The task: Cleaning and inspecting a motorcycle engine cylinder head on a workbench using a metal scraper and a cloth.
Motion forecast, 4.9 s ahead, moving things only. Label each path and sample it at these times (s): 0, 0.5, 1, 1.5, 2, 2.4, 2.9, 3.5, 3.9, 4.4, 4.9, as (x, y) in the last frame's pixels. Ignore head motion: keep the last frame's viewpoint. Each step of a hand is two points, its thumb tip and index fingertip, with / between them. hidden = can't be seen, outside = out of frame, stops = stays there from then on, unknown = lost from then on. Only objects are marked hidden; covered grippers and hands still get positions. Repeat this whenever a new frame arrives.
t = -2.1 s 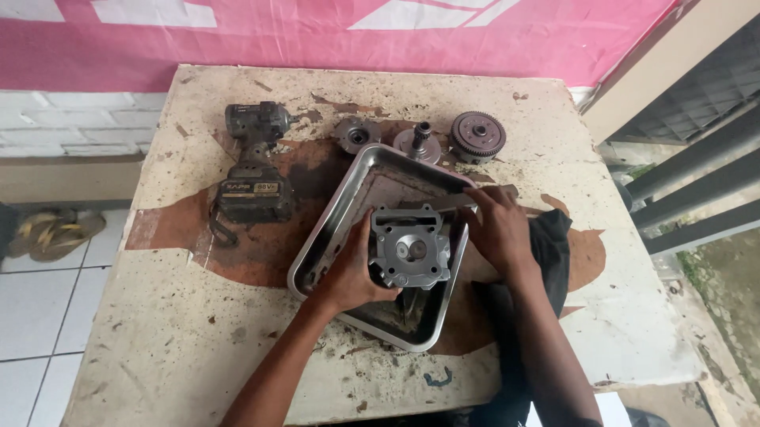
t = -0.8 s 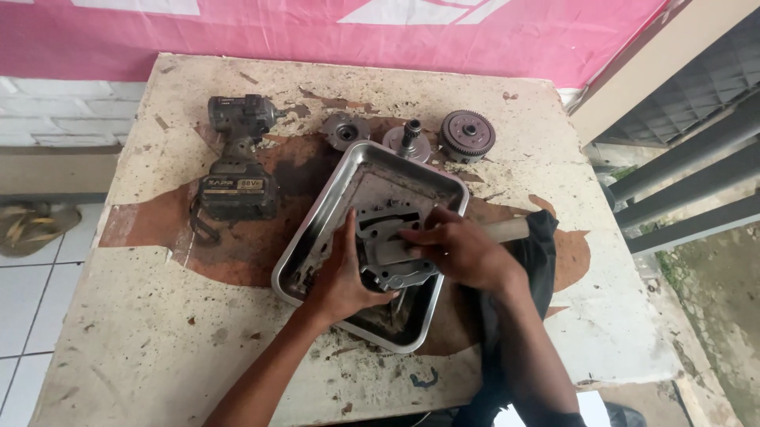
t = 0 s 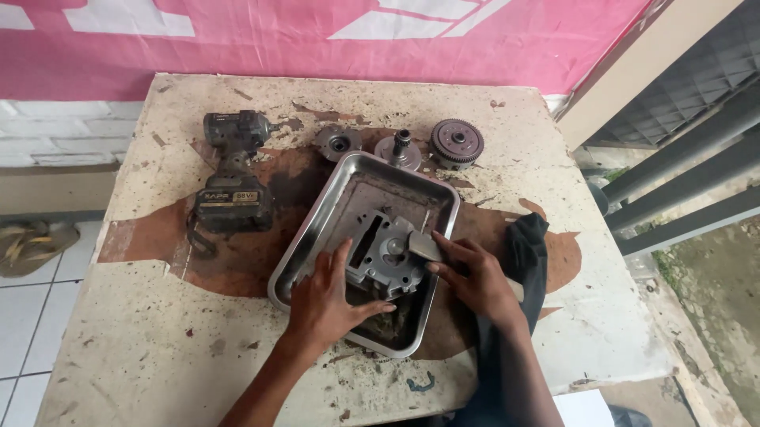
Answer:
silver cylinder head: (386, 254) (382, 253) (378, 255) stops
flat metal scraper bar: (461, 268) (453, 245) (445, 246) (430, 249) (434, 247) (465, 236) (448, 239) (426, 246) (424, 248) (415, 249) (427, 248)
left hand: (388, 304)/(348, 237) (387, 304)/(339, 221) (387, 307)/(354, 230) (388, 298)/(336, 220) (389, 305)/(345, 230) (394, 305)/(338, 229) (392, 305)/(341, 233) (391, 309)/(336, 235) (392, 308)/(335, 234) (397, 287)/(343, 236) (391, 297)/(339, 233)
right hand: (427, 271)/(431, 235) (422, 273)/(408, 238) (388, 274)/(396, 243) (373, 300)/(382, 264) (374, 273)/(397, 262) (417, 253)/(425, 246) (399, 246)/(410, 235) (371, 279)/(376, 237) (365, 276)/(373, 231) (350, 278)/(361, 236) (365, 274)/(377, 229)

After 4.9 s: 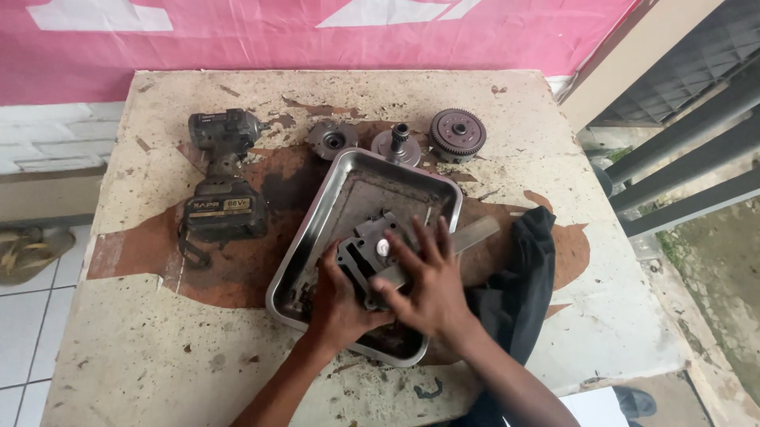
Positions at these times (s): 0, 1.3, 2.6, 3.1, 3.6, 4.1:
flat metal scraper bar: (435, 254) (472, 224) (434, 239) (424, 250) stops
left hand: (396, 302)/(339, 237) (394, 309)/(337, 241) (402, 310)/(337, 241) (394, 302)/(336, 241) (402, 314)/(340, 242) (404, 316)/(341, 238)
right hand: (369, 285)/(380, 234) (431, 229)/(423, 204) (380, 265)/(373, 223) (365, 276)/(365, 238) stops

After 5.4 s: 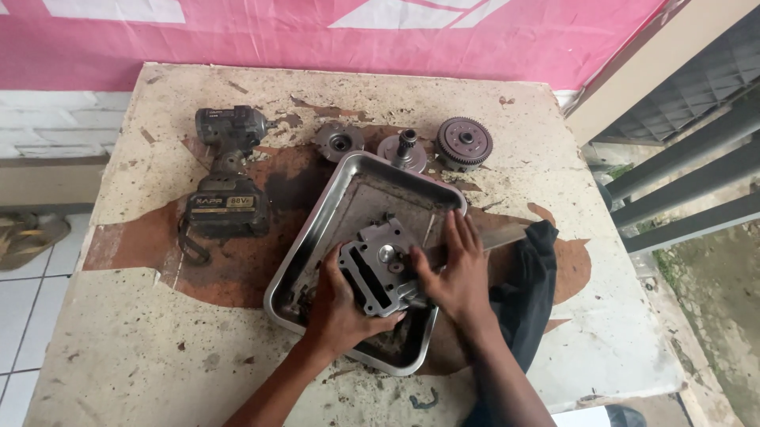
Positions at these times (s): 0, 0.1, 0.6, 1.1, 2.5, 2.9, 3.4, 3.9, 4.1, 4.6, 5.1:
flat metal scraper bar: (465, 249) (466, 247) (468, 247) (468, 246) (445, 255) (441, 260) (444, 262) (440, 261) (446, 257) (441, 256) (433, 260)
right hand: (412, 250)/(453, 210) (419, 246)/(458, 207) (420, 251)/(450, 214) (420, 252)/(447, 214) (385, 271)/(413, 229) (369, 287)/(393, 239) (372, 285)/(394, 240) (373, 284)/(394, 239) (389, 275)/(408, 232) (383, 276)/(401, 233) (368, 294)/(387, 238)

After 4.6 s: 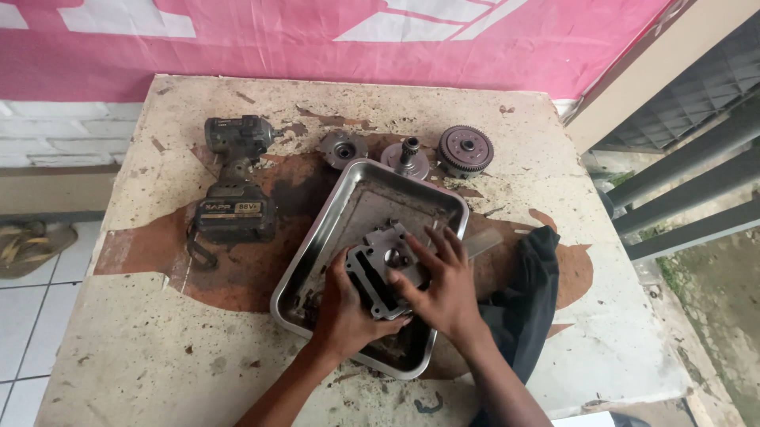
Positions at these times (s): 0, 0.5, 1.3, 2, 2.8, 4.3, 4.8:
flat metal scraper bar: (445, 259) (437, 263) (476, 251) (463, 261) (457, 263) (450, 268) (450, 268)
right hand: (389, 278)/(406, 236) (374, 295)/(393, 241) (418, 251)/(437, 226) (399, 277)/(417, 236) (398, 278)/(413, 235) (386, 288)/(401, 244) (386, 287)/(401, 242)

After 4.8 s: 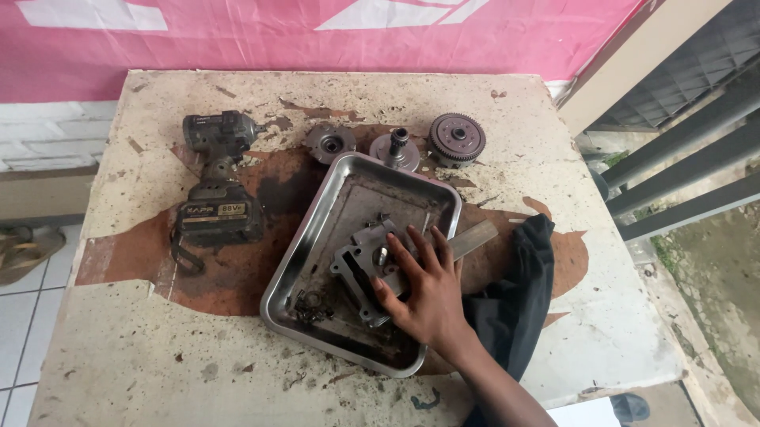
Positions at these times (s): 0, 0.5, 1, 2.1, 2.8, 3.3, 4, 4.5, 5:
flat metal scraper bar: (438, 260) (438, 259) (439, 251) (443, 257) (458, 249) stops
right hand: (373, 283)/(387, 236) (373, 283)/(387, 235) (387, 274)/(387, 235) (384, 277)/(402, 228) (401, 263)/(415, 223) (404, 260)/(417, 222) (395, 267)/(409, 223) (393, 267)/(402, 226) (392, 266)/(403, 226)

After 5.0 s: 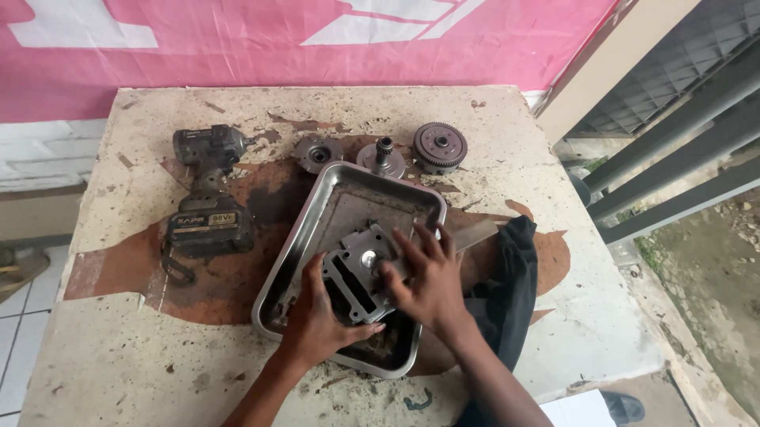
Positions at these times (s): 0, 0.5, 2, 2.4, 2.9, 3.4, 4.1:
flat metal scraper bar: (442, 249) (447, 251) (444, 253) (453, 250) (454, 245) (452, 245) (411, 268)
right hand: (380, 271)/(390, 233) (386, 264)/(398, 229) (380, 269)/(396, 230) (396, 255)/(408, 227) (399, 252)/(406, 224) (400, 260)/(404, 226) (356, 301)/(367, 246)

